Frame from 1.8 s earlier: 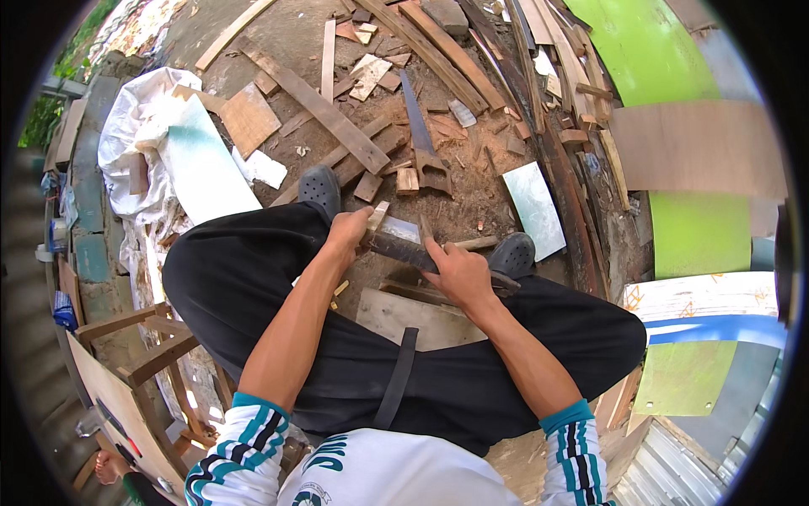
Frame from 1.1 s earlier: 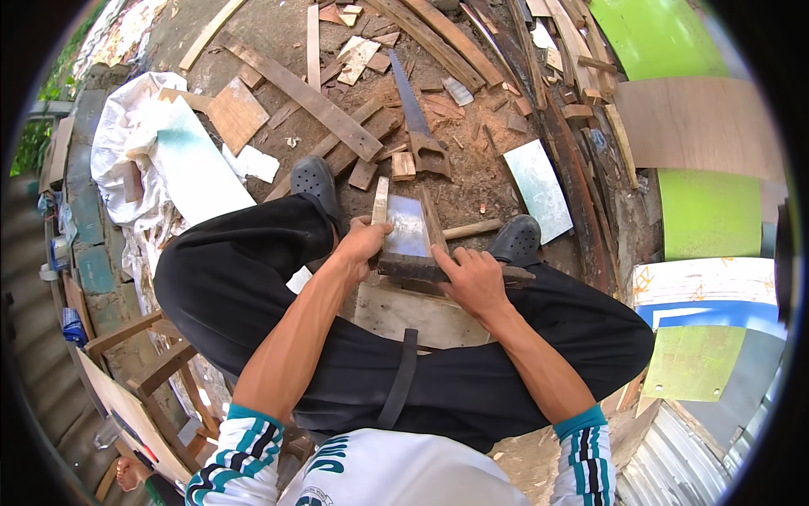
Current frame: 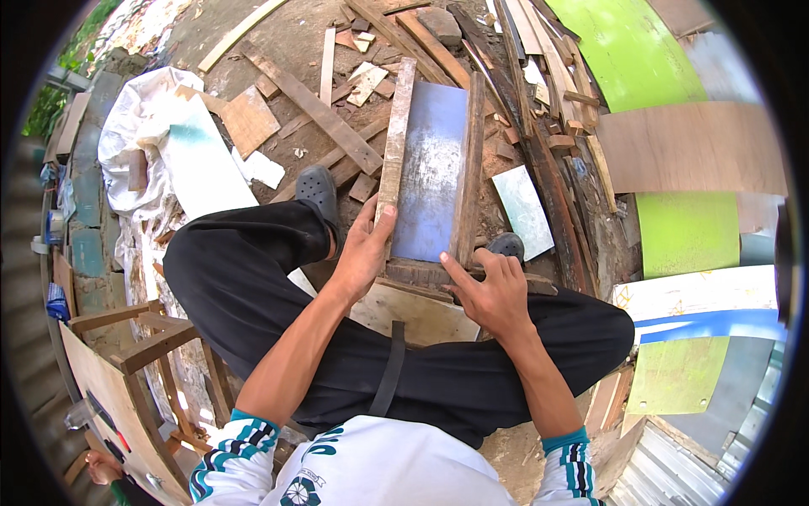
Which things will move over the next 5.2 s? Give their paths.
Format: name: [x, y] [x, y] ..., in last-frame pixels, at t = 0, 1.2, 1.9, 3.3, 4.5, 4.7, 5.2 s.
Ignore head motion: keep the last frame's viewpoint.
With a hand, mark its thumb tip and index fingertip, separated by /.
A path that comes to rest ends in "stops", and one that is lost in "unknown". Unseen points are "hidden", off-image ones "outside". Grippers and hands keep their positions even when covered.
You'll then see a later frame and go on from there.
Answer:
wooden frame with blue panel: [431, 171] [432, 160] [427, 159] [437, 143] [442, 249] [441, 238] [447, 233]
short dark wood strip: [465, 278] [468, 276] [470, 271] [473, 266] [532, 220] [537, 192] [531, 156]
left hand: [392, 204]/[397, 194] [389, 199]/[385, 187] [390, 197]/[386, 186] [391, 202]/[391, 179] [399, 181]/[398, 148] [422, 152]/[413, 114] [449, 140]/[450, 121]
right hand: [453, 285]/[444, 259] [466, 287]/[454, 259] [469, 281]/[457, 253] [472, 279]/[470, 251] [499, 230]/[510, 205] [524, 194]/[520, 189] [524, 151]/[527, 144]

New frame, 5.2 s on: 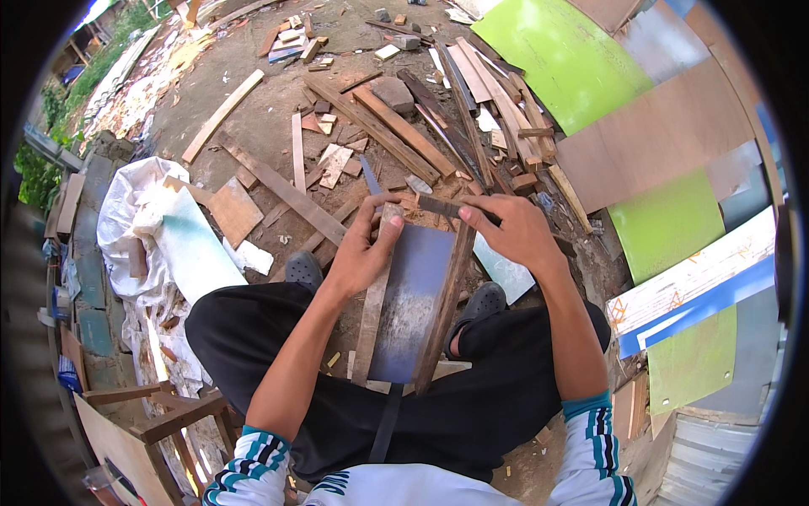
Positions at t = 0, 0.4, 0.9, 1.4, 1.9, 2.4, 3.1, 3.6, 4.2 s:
wooden frame with blue panel: [411, 301] [426, 313] [421, 336] [419, 337] [419, 336] [417, 336] [411, 341] [387, 348] [377, 351]
short dark wood strip: [474, 215] [479, 216] [466, 238] [464, 243] [463, 241] [459, 239] [449, 243] [416, 248] [407, 249]
left hand: [398, 220]/[398, 202] [404, 224]/[403, 204] [386, 252]/[394, 224] [383, 228]/[404, 229] [386, 227]/[405, 227] [382, 226]/[404, 227] [377, 215]/[403, 234] [390, 225]/[394, 254] [394, 215]/[390, 254]
right hand: [465, 213]/[471, 204] [457, 211]/[461, 206] [439, 239]/[445, 232] [439, 244]/[445, 237] [441, 243]/[450, 236] [436, 243]/[443, 236] [426, 231]/[456, 248] [393, 237]/[426, 249] [383, 242]/[394, 252]

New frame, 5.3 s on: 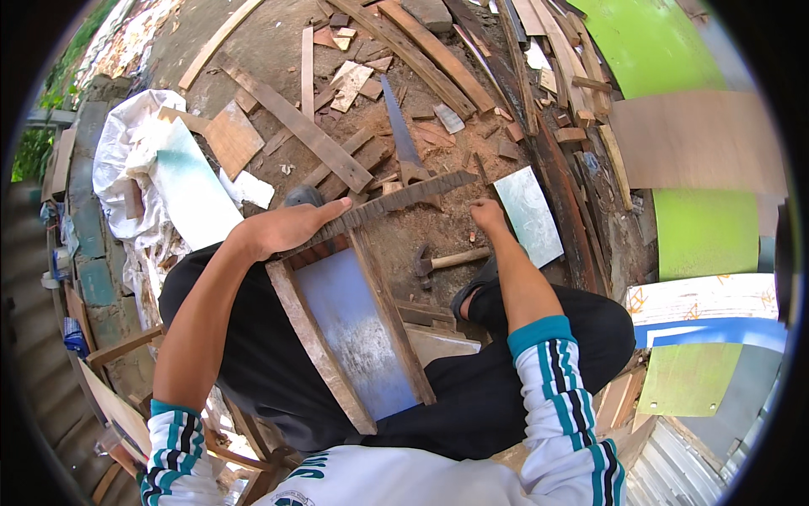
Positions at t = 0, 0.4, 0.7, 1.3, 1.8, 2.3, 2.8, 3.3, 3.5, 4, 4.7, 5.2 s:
wooden frame with blue panel: [354, 329] [361, 317] [363, 317] [367, 322] [386, 334] [387, 345] [387, 346] [388, 344] [388, 345] [388, 347] [395, 344] [396, 345]
short dark wood strip: [382, 206] [405, 209] [398, 209] [401, 214] [435, 215] [441, 219] [452, 221] [451, 220] [451, 221] [452, 224] [454, 223] [459, 225]
left hand: [345, 202]/[334, 217] [386, 194]/[347, 227] [384, 191]/[347, 230] [389, 198]/[353, 229] [421, 204]/[399, 230] [433, 206]/[422, 236] [441, 206]/[426, 236] [439, 208]/[422, 232] [439, 208]/[425, 219] [444, 214]/[429, 232] [441, 213]/[437, 227] [447, 216]/[437, 226]
right hand: [470, 206]/[471, 205] [442, 197]/[446, 200] [448, 199]/[452, 199] [448, 200]/[455, 205] [480, 217]/[479, 225] [430, 279]/[441, 278] [422, 271]/[428, 275] [419, 266]/[428, 270] [420, 265]/[428, 269] [422, 267]/[428, 274] [426, 275]/[430, 280] [435, 268]/[439, 277]

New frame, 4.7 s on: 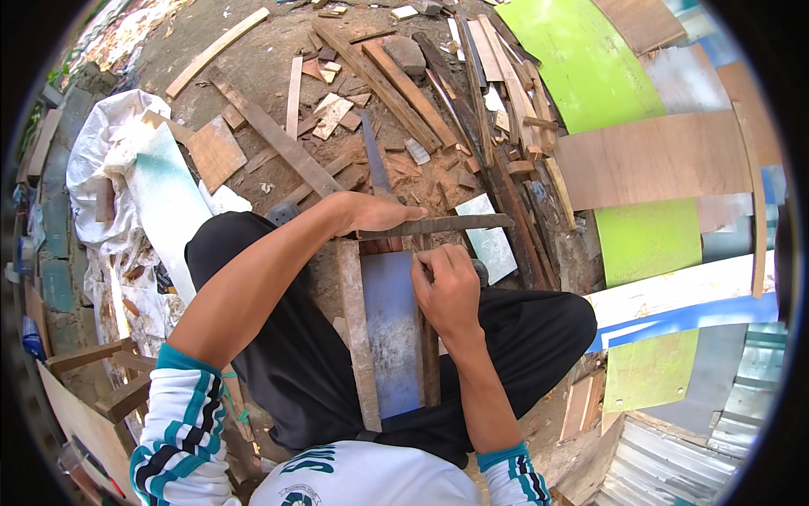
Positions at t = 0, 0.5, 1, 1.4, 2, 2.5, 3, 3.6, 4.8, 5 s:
wooden frame with blue panel: [391, 330] [391, 331] [390, 331] [392, 331] [394, 326] [398, 317] [398, 317] [398, 317] [458, 238] [448, 255]
short dark wood strip: [434, 225] [437, 227] [436, 226] [437, 227] [441, 221] [442, 214] [450, 214] [467, 214] [418, 105] [405, 111]
left hand: [427, 214]/[416, 232] [431, 216]/[416, 232] [433, 216]/[416, 229] [436, 216]/[417, 228] [439, 208]/[417, 239] [425, 191]/[411, 222] [425, 200]/[413, 205] [431, 220]/[423, 217] [356, 148]/[357, 138] [349, 152]/[349, 145]
right hand: [420, 261]/[426, 263] [425, 256]/[432, 261] [420, 264]/[426, 269] [420, 259]/[427, 269] [460, 206]/[467, 200] [464, 188]/[471, 188] [472, 182]/[482, 185] [507, 176]/[513, 180] [507, 214]/[489, 215] [488, 239]/[476, 237]

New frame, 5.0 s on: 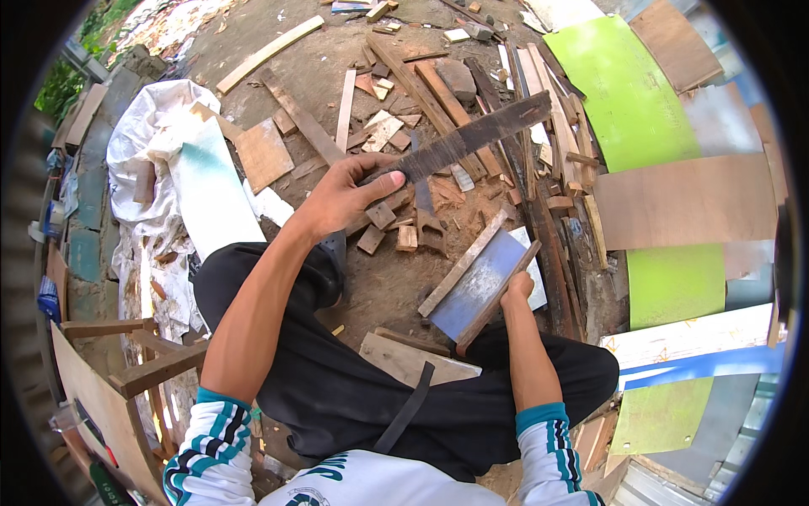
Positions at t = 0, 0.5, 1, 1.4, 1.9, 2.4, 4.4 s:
wooden frame with blue panel: [482, 283] [452, 288] [464, 242] [474, 241] [480, 227] stops
short dark wood strip: [460, 142] [390, 152] [387, 120] [321, 168] [323, 196] [328, 194] [355, 230]
long brown wooden plank: [310, 128] [310, 128] [310, 128] [310, 128] [310, 128] [310, 128] [328, 151]
left hand: [404, 176]/[402, 168] [366, 176]/[362, 187] [368, 181]/[368, 174] [379, 198]/[357, 183] [376, 203]/[359, 201] [382, 204]/[367, 203] [342, 265]/[317, 262]
right hand: [522, 271]/[510, 268] [490, 279]/[481, 281] [489, 208]/[490, 214] [490, 206]/[494, 212] [506, 208]/[508, 213] [468, 255]/[472, 258] [370, 239]/[388, 222]

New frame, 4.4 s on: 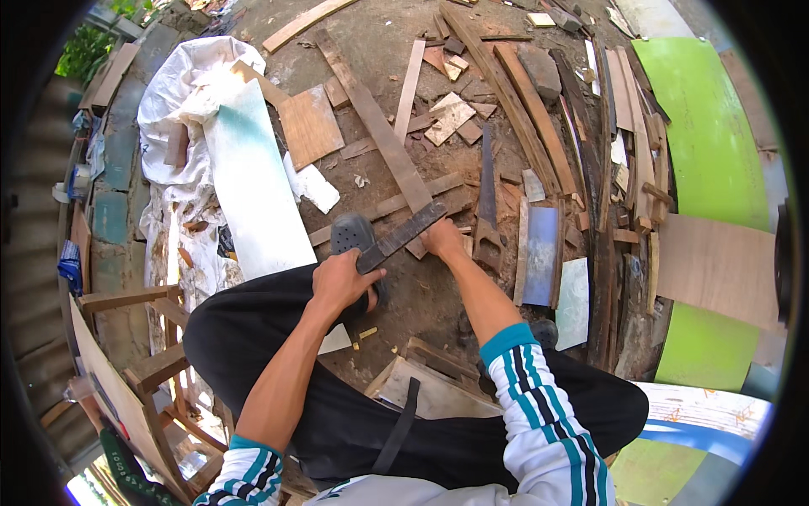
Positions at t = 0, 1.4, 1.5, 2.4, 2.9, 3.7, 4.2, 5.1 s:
short dark wood strip: [401, 237] [410, 241] [410, 240] [388, 195] [384, 180] [438, 248] [447, 257] [451, 239]
long brown wooden plank: [379, 130] [378, 166] [379, 166] [413, 174] [436, 169] [416, 173] stops
long white panel with teal stain: [257, 183] [257, 183] [257, 183] [257, 183] [257, 183] [257, 183] [253, 206] [233, 182]
left hand: [381, 276]/[354, 265] [394, 277]/[370, 265] [395, 274]/[370, 263] [399, 236]/[382, 252] [399, 226]/[381, 243] [370, 229]/[365, 239] [312, 236]/[283, 231] [273, 232]/[265, 212]
right hand: [416, 236]/[438, 218] [413, 274]/[441, 254] [408, 275]/[438, 252] [438, 288]/[458, 260] [483, 285]/[503, 257] [433, 232]/[435, 232] [439, 241]/[444, 243] [441, 224]/[445, 223]

